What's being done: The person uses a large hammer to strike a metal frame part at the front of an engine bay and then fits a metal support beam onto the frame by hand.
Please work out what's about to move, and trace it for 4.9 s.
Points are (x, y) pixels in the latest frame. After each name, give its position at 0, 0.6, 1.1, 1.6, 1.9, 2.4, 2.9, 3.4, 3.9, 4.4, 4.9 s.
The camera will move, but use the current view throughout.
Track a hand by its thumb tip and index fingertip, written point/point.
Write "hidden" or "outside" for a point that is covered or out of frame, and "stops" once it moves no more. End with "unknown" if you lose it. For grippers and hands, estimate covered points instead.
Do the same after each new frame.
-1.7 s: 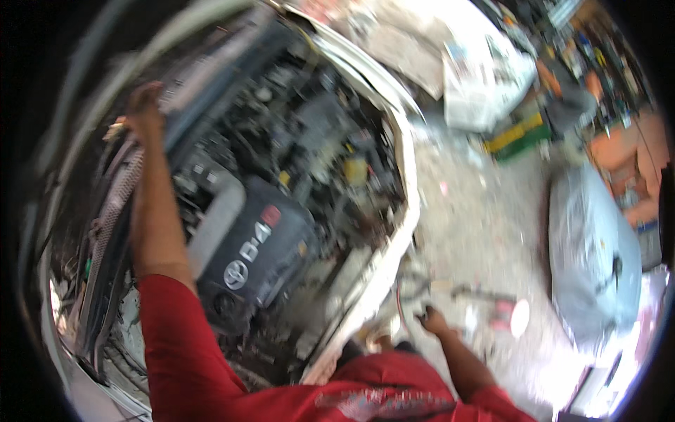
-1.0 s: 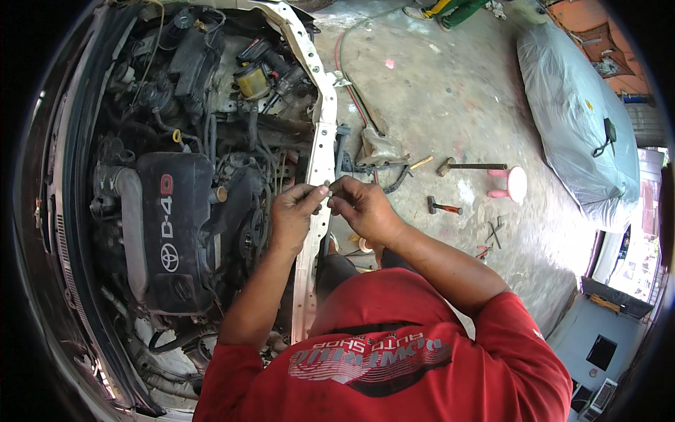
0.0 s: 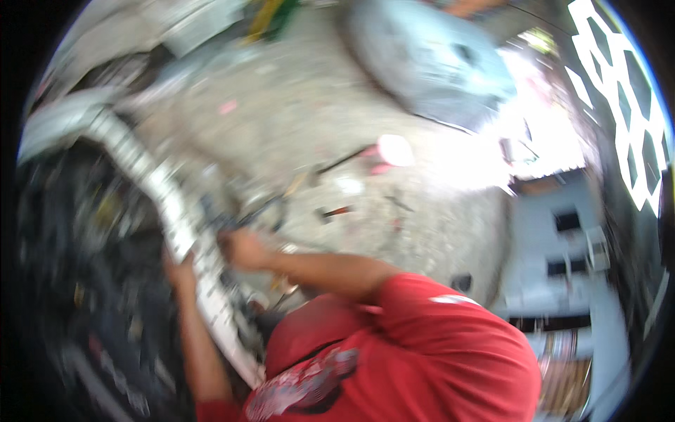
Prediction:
white perforated metal support beam: (208, 276) (208, 276) (208, 276) (227, 298) (254, 352) (256, 347) (251, 344) (240, 323) (231, 306) (229, 291) (227, 275)
left hand: (193, 249)/(173, 235) (200, 230)/(182, 213) (231, 301)/(218, 295) (247, 291)/(227, 299) (252, 312)/(239, 316) (259, 311)/(250, 317) (256, 312)/(247, 318) (256, 312)/(248, 321) (255, 317)/(244, 331) (248, 316)/(244, 333) (232, 279)/(218, 290)
right hand: (229, 249)/(223, 241) (255, 240)/(252, 237) (244, 258)/(240, 256) (253, 247)/(241, 245) (250, 305)/(226, 309) (257, 299)/(238, 289) (252, 300)/(232, 292) (253, 304)/(236, 299) (245, 311)/(226, 308) (196, 273)/(191, 266) (206, 178)/(202, 171)

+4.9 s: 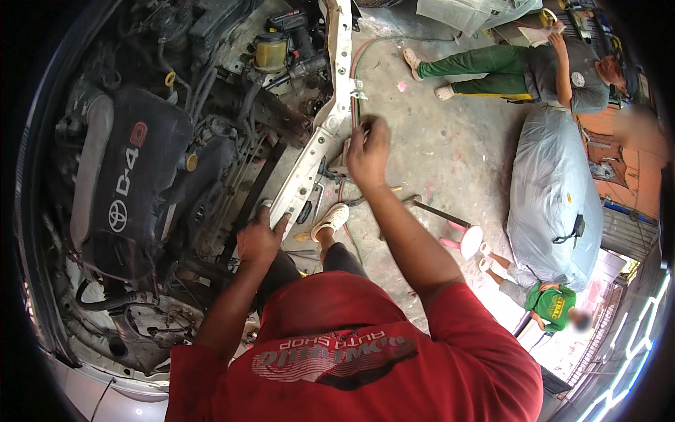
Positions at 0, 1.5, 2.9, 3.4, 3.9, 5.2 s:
long-handled sledgehammer: (433, 211) (433, 211) (433, 211) (432, 212) (424, 222) (274, 382)
white perforated metal support beam: (284, 209) (252, 277) (221, 265) stops
left hand: (289, 218)/(265, 212) (204, 369)/(197, 370) (201, 339)/(178, 340) (268, 374)/(249, 365) (303, 384)/(288, 380) (251, 404)/(257, 403)
right hand: (357, 130)/(360, 121) (326, 65)/(333, 55) (411, 202)/(411, 202) (448, 223)/(452, 220) (436, 241)/(437, 237) (326, 390)/(314, 384)

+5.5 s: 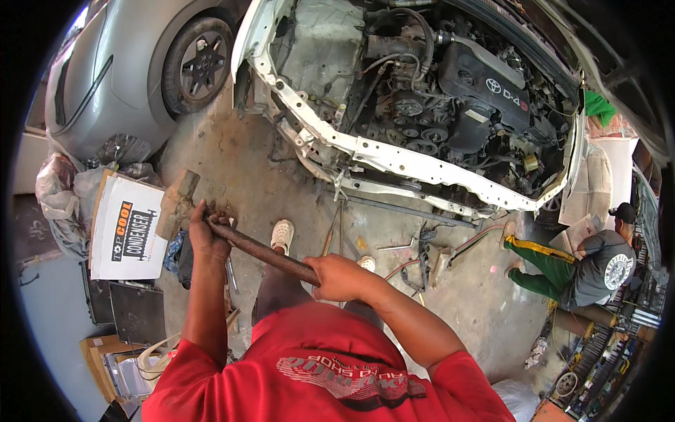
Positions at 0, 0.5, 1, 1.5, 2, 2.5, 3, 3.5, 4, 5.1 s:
long-handled sledgehammer: (237, 239) (362, 236) (178, 325) (359, 240) (264, 278) (277, 246) (251, 217) (232, 210) (228, 199) hidden
white perforated metal support beam: (395, 160) (395, 160) (395, 160) (395, 160) (395, 160) (395, 160) (395, 160) (395, 160) (395, 160) (434, 179)
left hand: (207, 200)/(210, 207) (337, 193)/(336, 198) (132, 308)/(136, 314) (330, 206)/(334, 207) (247, 255)/(249, 258) (296, 242)/(299, 244) (265, 220)/(264, 222) (241, 223)/(241, 228) (221, 194)/(222, 194) (505, 210)/(504, 190)
right hand: (318, 295)/(309, 268) (406, 298)/(407, 281) (261, 317)/(248, 311) (424, 294)/(420, 277) (345, 300)/(337, 289) (293, 277)/(302, 272) (255, 232)/(260, 244) (295, 260)/(302, 264) (351, 292)/(348, 285) (436, 298)/(432, 296)

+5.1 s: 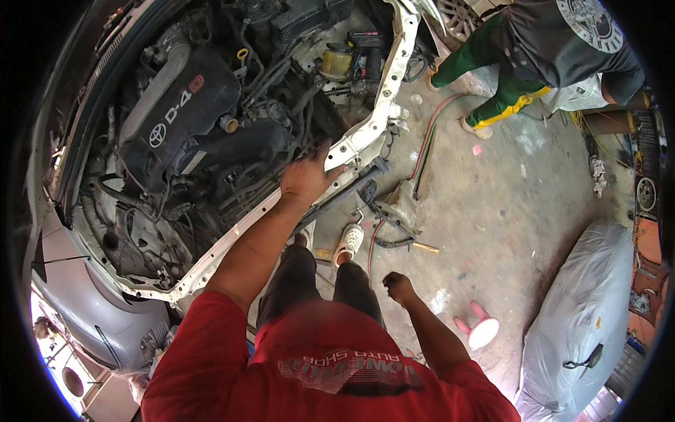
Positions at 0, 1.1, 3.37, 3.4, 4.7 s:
white perforated metal support beam: (268, 206) (287, 211) (286, 208) (287, 207) (273, 238)
left hand: (346, 169)/(328, 140) (343, 171)/(349, 141) (343, 168)/(348, 145) (343, 167)/(348, 146) (358, 157)/(361, 147)
right hand: (389, 282)/(385, 281) (356, 152)/(363, 150) (358, 154)/(368, 147) (359, 155)/(369, 148) (365, 152)/(375, 152)

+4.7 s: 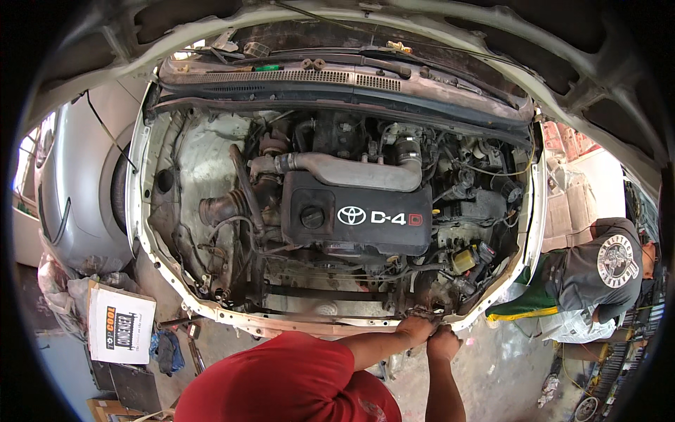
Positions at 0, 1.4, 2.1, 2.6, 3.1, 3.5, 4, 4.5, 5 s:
white perforated metal support beam: (320, 329) (381, 331) (381, 331) (381, 331) hidden hidden hidden hidden hidden
left hand: (431, 326)/(433, 319) (242, 90)/(229, 94) (446, 243)/(447, 225) (428, 286)/(431, 277) (435, 333)/(445, 327) outside outside outside outside
right hand: (438, 327)/(441, 329) (419, 370)/(422, 374) outside outside outside (218, 420)/(216, 416) outside outside outside

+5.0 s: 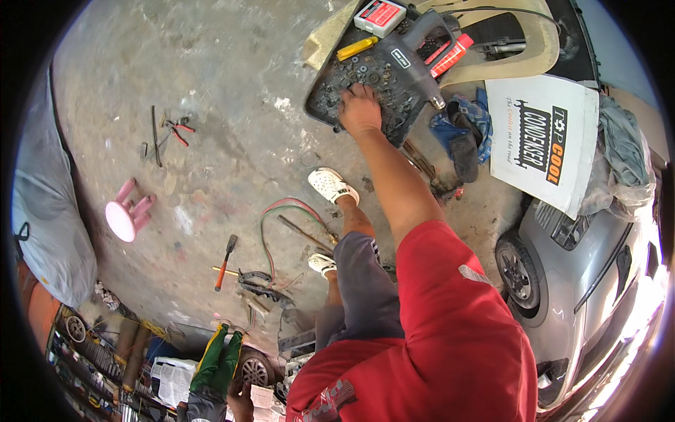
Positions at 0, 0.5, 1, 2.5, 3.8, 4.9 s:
small dark bolts and nuts: hidden hidden (356, 106) (390, 109) (361, 160) (380, 111)
right hand: (343, 104)/(344, 96) (348, 102)/(351, 92) (358, 111)/(354, 98) (388, 109)/(387, 101) (360, 151)/(356, 146) (379, 100)/(376, 99)

